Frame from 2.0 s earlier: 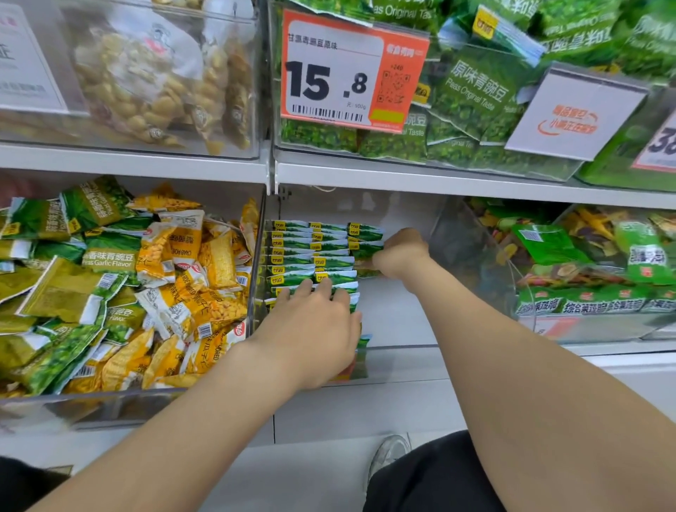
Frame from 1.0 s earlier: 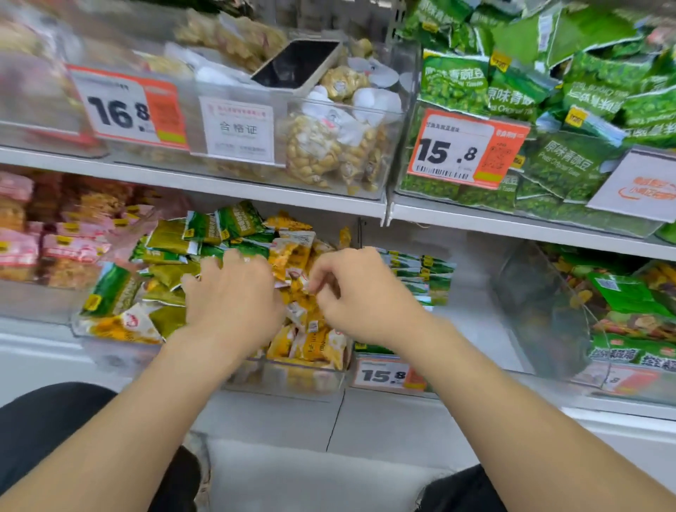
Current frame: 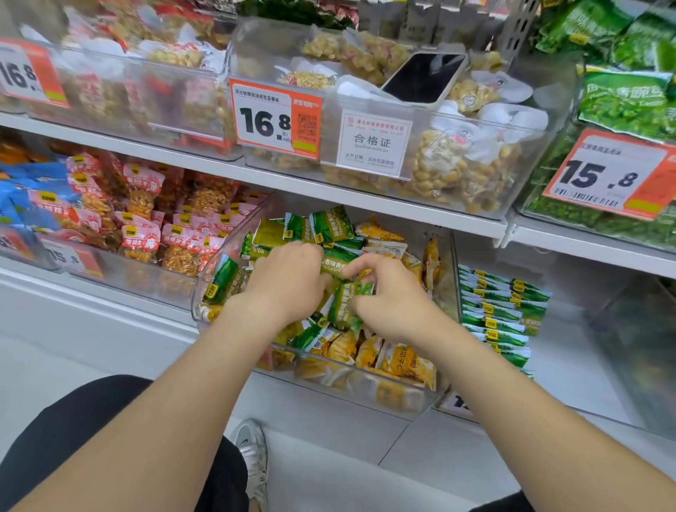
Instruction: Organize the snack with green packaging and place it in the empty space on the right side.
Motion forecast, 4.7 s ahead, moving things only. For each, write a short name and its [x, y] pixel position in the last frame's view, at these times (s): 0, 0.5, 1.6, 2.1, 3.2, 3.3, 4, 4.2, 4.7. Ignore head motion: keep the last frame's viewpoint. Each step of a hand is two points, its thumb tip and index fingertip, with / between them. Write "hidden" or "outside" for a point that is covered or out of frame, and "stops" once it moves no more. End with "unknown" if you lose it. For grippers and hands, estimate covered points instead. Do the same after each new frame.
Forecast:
green pea snack packets: [346, 304] [390, 286] [413, 278] [444, 286] [540, 332] [535, 332] [529, 330] [536, 332] [531, 338]
left hand: [326, 274]/[316, 261] [345, 303]/[326, 285] [402, 279]/[415, 253] [450, 307]/[457, 265] [551, 372]/[518, 364] [548, 371]/[514, 363] [551, 373]/[516, 357] [547, 369]/[515, 363] [374, 287]/[359, 271]
right hand: [361, 300]/[342, 276] [401, 293]/[390, 267] [431, 282]/[426, 264] [454, 313]/[471, 268] [540, 340]/[548, 313] [531, 338]/[542, 311] [531, 338]/[552, 335] [547, 325]/[553, 318] [424, 291]/[402, 290]

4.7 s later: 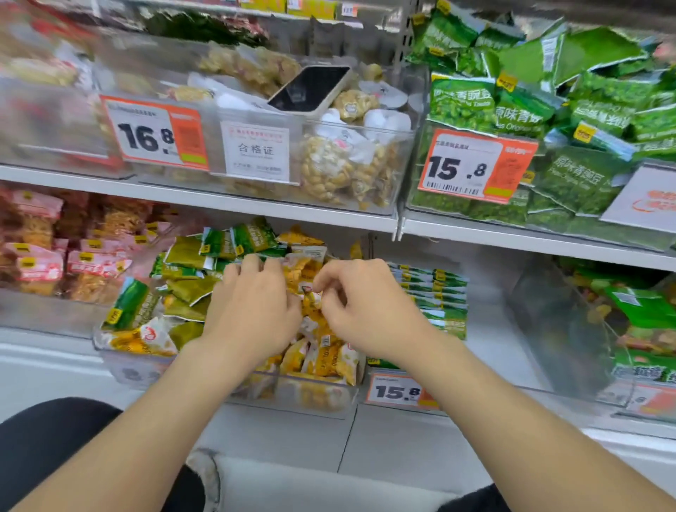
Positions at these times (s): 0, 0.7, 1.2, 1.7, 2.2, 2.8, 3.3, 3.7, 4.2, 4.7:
green pea snack packets: [251, 235] [231, 253] [247, 269] [279, 278] [298, 281] [303, 278] [323, 273] [373, 294] [480, 323] [461, 333]
left hand: [288, 291]/[275, 277] [228, 284]/[228, 247] [226, 273]/[239, 257] [277, 290]/[251, 290] [274, 285]/[290, 284] [284, 259]/[276, 259] [334, 306]/[329, 258] [371, 303]/[367, 265] [438, 329]/[442, 326] [451, 344]/[434, 339]
right hand: [331, 289]/[313, 290] [254, 271]/[240, 220] [257, 271]/[261, 271] [281, 282]/[275, 273] [296, 272]/[296, 262] [315, 283]/[310, 267] [330, 291]/[346, 264] [370, 310]/[376, 275] [477, 323]/[485, 305] [459, 335]/[474, 310]

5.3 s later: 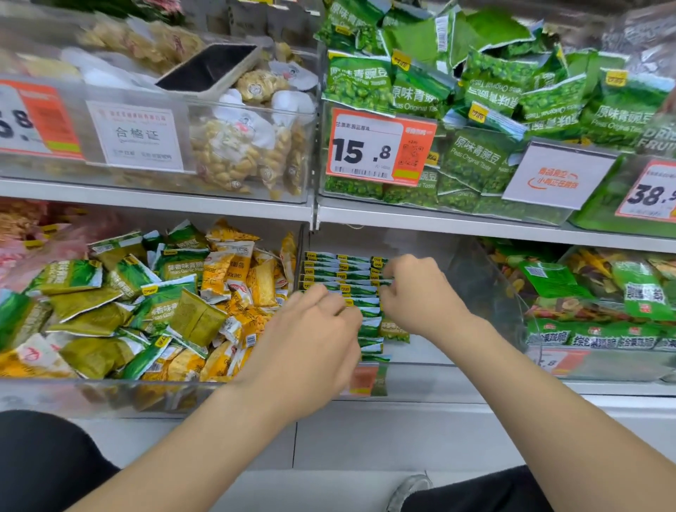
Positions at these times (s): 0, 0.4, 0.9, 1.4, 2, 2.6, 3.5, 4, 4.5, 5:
green pea snack packets: [195, 321] [184, 322] [171, 323] [195, 278] [222, 256] [285, 265] [325, 283] [352, 308] [383, 298] [410, 329]
left hand: [353, 330]/[349, 336] [186, 304]/[180, 287] [109, 308]/[100, 278] [83, 306]/[110, 265] [185, 254]/[198, 235] [273, 284]/[281, 272] [299, 285]/[304, 270] [340, 348]/[353, 294] [361, 308]/[361, 275] [378, 332]/[363, 325]
right hand: [392, 286]/[393, 286] [230, 306]/[219, 305] [163, 331]/[179, 296] [178, 286]/[181, 267] [232, 249]/[234, 241] [297, 263]/[275, 241] [329, 288]/[340, 272] [343, 327]/[365, 265] [377, 309]/[379, 285] [407, 333]/[411, 304]

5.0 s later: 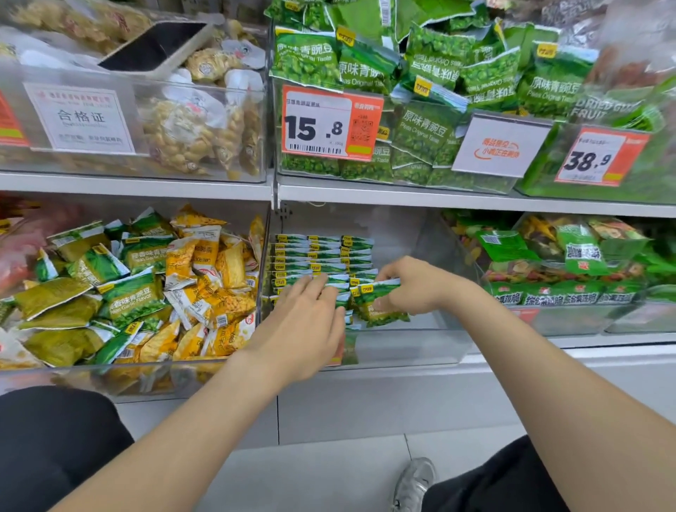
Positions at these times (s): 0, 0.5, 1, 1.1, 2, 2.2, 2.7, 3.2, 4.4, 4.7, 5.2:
green pea snack packets: [377, 301] [370, 307] [365, 305] [365, 306] [360, 307] [360, 307] [360, 307] [360, 307] hidden hidden hidden
green pea snack packets: [131, 297] [131, 297] [131, 297] [131, 297] [131, 297] [131, 297] [123, 298] [138, 296] [310, 277] [392, 280] [368, 313]
left hand: [342, 303]/[332, 300] [355, 320]/[330, 308] [358, 324]/[334, 300] [359, 323]/[334, 301] [293, 298]/[294, 298] [209, 292]/[211, 288] [60, 312]/[61, 284] [51, 293]/[52, 283] [292, 305]/[285, 263] [327, 313]/[340, 297] [346, 335]/[339, 330]
right hand: [374, 304]/[378, 277] [367, 313]/[380, 287] [355, 318]/[380, 294] [358, 325]/[384, 296] [353, 275]/[350, 262] [253, 296]/[239, 298] [144, 304]/[124, 292] [126, 306]/[144, 294] [290, 294]/[297, 265] [380, 285]/[394, 250] [371, 328]/[383, 283]

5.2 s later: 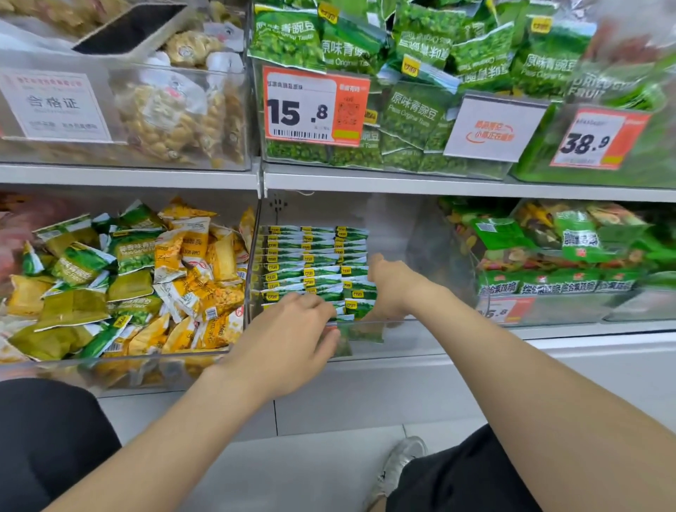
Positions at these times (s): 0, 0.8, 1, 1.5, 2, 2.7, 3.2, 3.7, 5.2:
green pea snack packets: [74, 308] [74, 308] [74, 308] [73, 307] [72, 306] [79, 274] [139, 269] [262, 268] [367, 321]
left hand: [337, 326]/[331, 321] [329, 327]/[334, 312] [321, 328]/[328, 315] [131, 287]/[150, 277] [6, 323]/outside [9, 240]/[26, 267] [133, 282]/[138, 256] [259, 295]/[245, 247] [344, 324]/[329, 333]
right hand: [364, 320]/[377, 274] [365, 308]/[364, 301] [361, 311]/[364, 291] [185, 302]/[166, 309] [85, 322]/[66, 292] [112, 235]/[90, 244] [149, 259]/[160, 242] [253, 297]/[259, 264] [379, 321]/[382, 303]

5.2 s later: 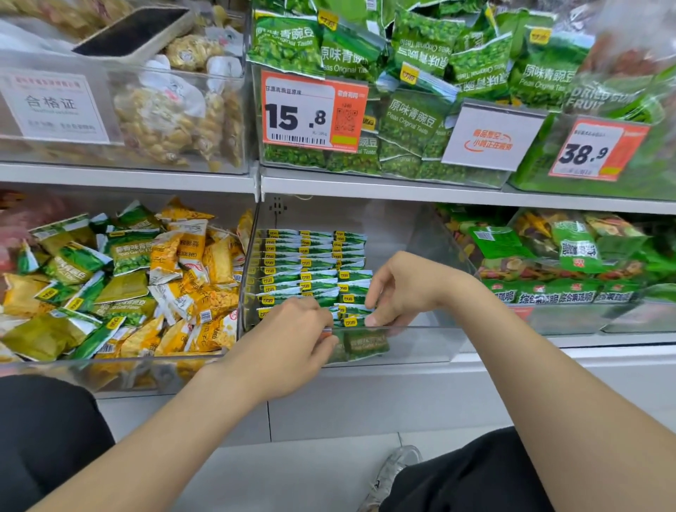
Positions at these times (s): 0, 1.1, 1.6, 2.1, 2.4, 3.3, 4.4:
green pea snack packets: hidden hidden hidden hidden hidden [94, 239] [238, 254]
left hand: [339, 331]/[324, 339] [334, 333]/[340, 307] [327, 336]/[341, 310] [272, 278]/[272, 282] [139, 259]/[140, 256] [49, 247]/[29, 241] [220, 247]/[219, 236]
right hand: [375, 328]/[378, 309] [356, 276]/[364, 273] [377, 293]/[382, 291] [322, 252]/[308, 263] [190, 261]/[170, 263] [133, 265]/[126, 222] [237, 276]/[221, 256]

